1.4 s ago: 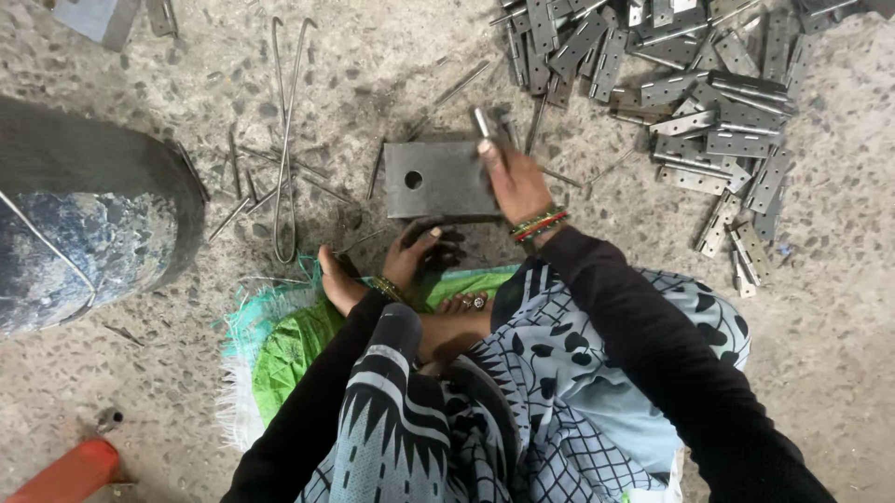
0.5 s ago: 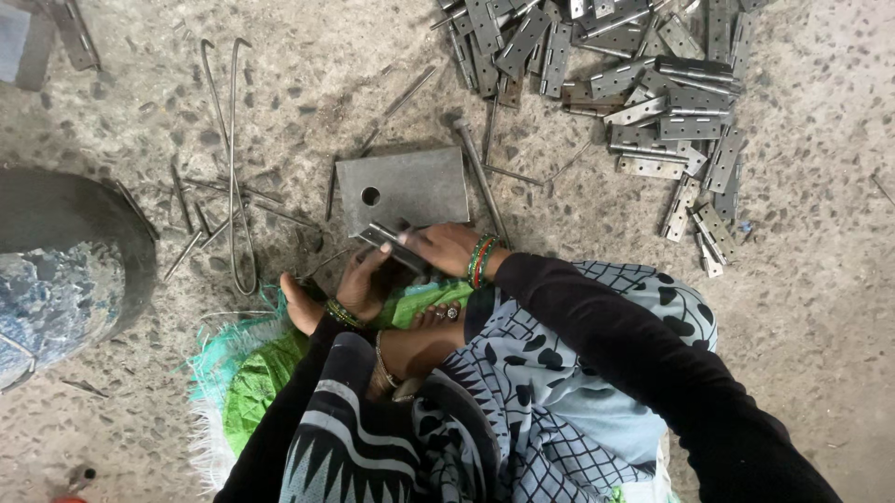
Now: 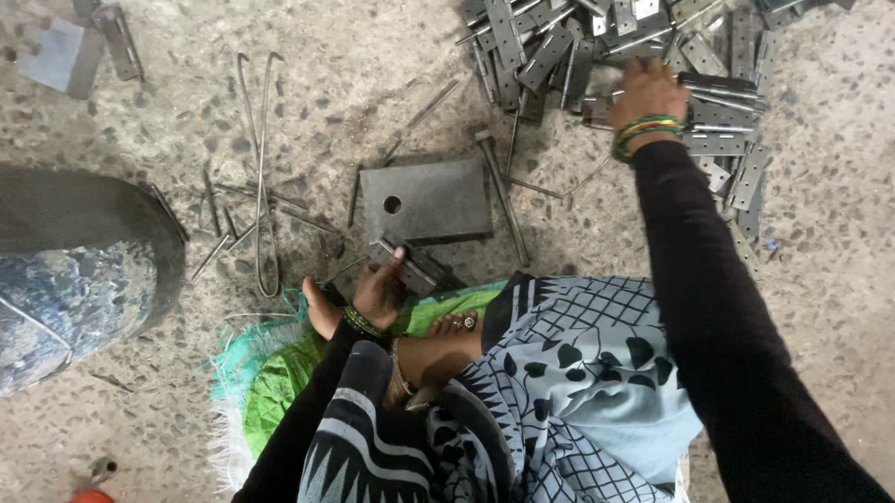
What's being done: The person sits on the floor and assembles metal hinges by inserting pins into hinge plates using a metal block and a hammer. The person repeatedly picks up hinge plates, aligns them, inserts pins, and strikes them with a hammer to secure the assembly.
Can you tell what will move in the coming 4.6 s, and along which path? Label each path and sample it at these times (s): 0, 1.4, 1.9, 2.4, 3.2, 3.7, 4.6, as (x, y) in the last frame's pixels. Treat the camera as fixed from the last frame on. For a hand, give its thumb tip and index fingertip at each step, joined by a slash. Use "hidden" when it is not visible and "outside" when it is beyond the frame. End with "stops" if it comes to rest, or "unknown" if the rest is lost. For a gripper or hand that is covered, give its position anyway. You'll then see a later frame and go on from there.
stack of metal hinges: (418, 270) (393, 260) (396, 259) (390, 268) (393, 261) (378, 255) (419, 231)
grey steel butt hinge: hidden (426, 213) (433, 216) (435, 195) (452, 167) (381, 225) (421, 205)
folded grey steel hinge: hidden (416, 233) (414, 228) (388, 259) hidden hidden hidden
left hand: (393, 251)/(397, 252) (386, 249)/(397, 242) (370, 244)/(396, 242) (361, 245)/(400, 235) (367, 246)/(401, 237) (371, 250)/(389, 241) (367, 248)/(375, 239)
right hand: (614, 96)/(624, 69) (430, 230)/(451, 231) (432, 232)/(449, 218) (410, 259)/(422, 247) (457, 189)/(484, 153) (408, 263)/(397, 250) (441, 136)/(479, 116)

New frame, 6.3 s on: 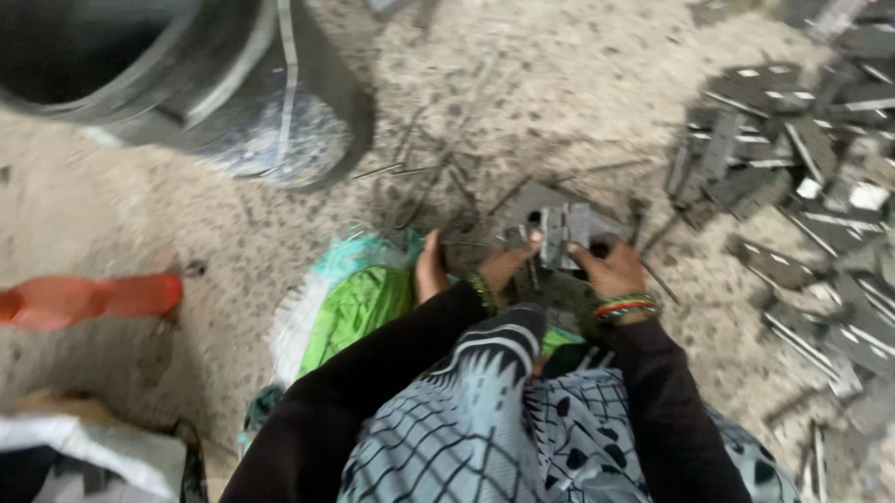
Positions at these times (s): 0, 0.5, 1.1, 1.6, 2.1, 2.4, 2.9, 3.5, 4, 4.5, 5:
stack of metal hinges: (533, 268) (567, 266) (532, 246) (533, 253) (522, 253) (529, 254) (536, 247) (532, 250) (530, 253) stops
grey steel butt hinge: (565, 235) (611, 223) (589, 218) (570, 197) (578, 194) (591, 195) (630, 183) (798, 247) (709, 144) (609, 233) (591, 255)
left hand: (538, 260)/(552, 241) (570, 233)/(575, 243) (544, 233)/(547, 241) (538, 236)/(546, 240) (526, 233)/(529, 244) (533, 233)/(542, 238) (537, 229)/(553, 237) (531, 237)/(537, 243) (538, 251)/(542, 254) (537, 250)/(542, 251) (534, 248)/(539, 243)
right hand: (572, 245)/(587, 252) (606, 231)/(632, 233) (605, 245)/(628, 218) (571, 221)/(613, 205) (582, 228)/(613, 201) (603, 207)/(642, 183) (628, 199)/(662, 188) (787, 268)/(830, 236) (693, 174)/(718, 148) (608, 248)/(629, 225) (608, 241)/(620, 242)

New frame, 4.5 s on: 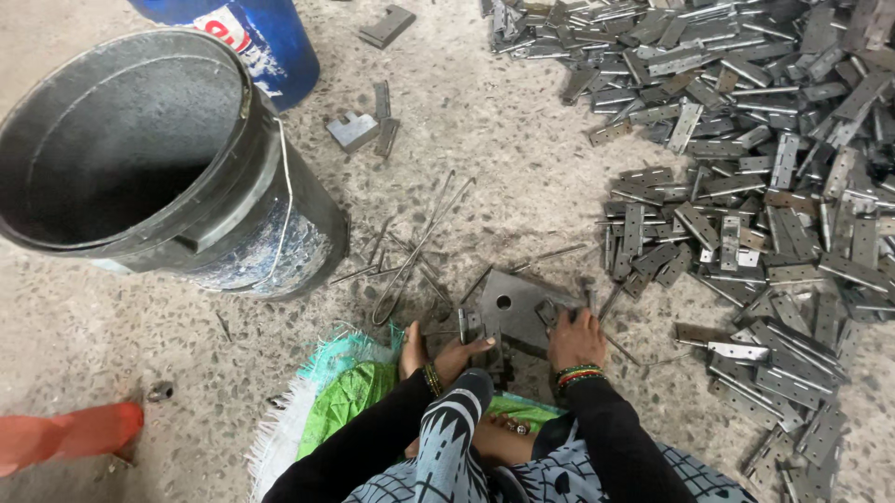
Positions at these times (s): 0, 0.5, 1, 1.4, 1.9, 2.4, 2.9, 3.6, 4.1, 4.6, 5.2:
stack of metal hinges: (480, 340) (479, 338) (481, 332) (469, 327) (471, 321) (473, 321) (489, 328) (487, 333) (480, 339) (475, 327) (473, 317)
grey steel butt hinge: (550, 317) (539, 339) (515, 333) (507, 340) (502, 335) (510, 331) (497, 329) hidden hidden hidden hidden
folded brownish steel hinge: (706, 335) (706, 335) (706, 335) (706, 335) (706, 335) (706, 335) (706, 335) (696, 266) (560, 301) (509, 314) hidden
left hand: (490, 339)/(496, 339) (487, 337)/(491, 332) (495, 336)/(495, 338) (487, 332)/(488, 334) (486, 322)/(486, 319) (485, 323)/(485, 315) (487, 321)/(489, 322) (493, 340)/(504, 327) (491, 329)/(491, 325) (486, 322)/(487, 316) (484, 318)/(488, 306)
right hand: (551, 331)/(565, 309) (551, 325)/(562, 325) (512, 343)/(528, 318) (495, 349)/(513, 324) (503, 341)/(521, 331) (517, 324)/(532, 327) (636, 299)/(644, 290) (694, 265)/(715, 249) (554, 326)/(570, 293) (515, 327)/(513, 318) (490, 349)/(489, 332)

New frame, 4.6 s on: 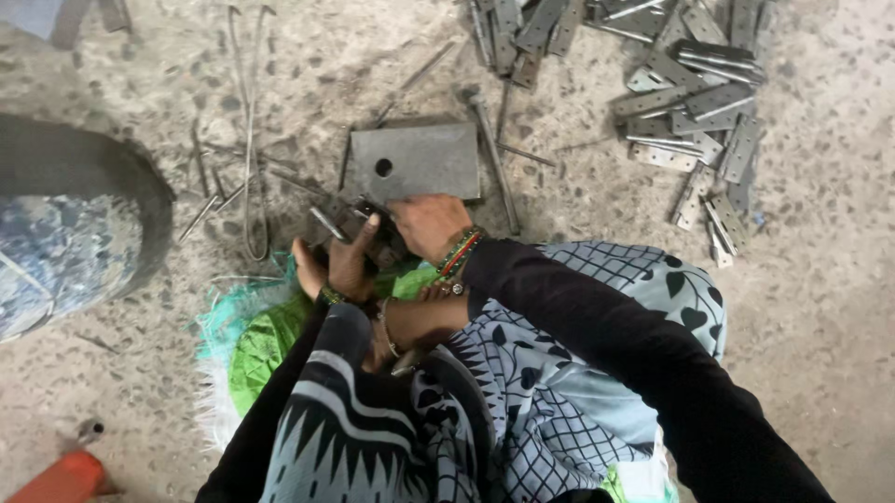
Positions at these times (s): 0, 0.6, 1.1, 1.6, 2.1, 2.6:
stack of metal hinges: (362, 238) (353, 231) (373, 228) stops
folded dull steel hinge: hidden hidden (660, 79) (573, 80) (486, 109) hidden
right hand: (402, 219)/(396, 208) (385, 260)/(376, 240) (652, 96)/(689, 53) (584, 70)/(606, 51) (487, 119)/(500, 107) (638, 124)/(654, 99)

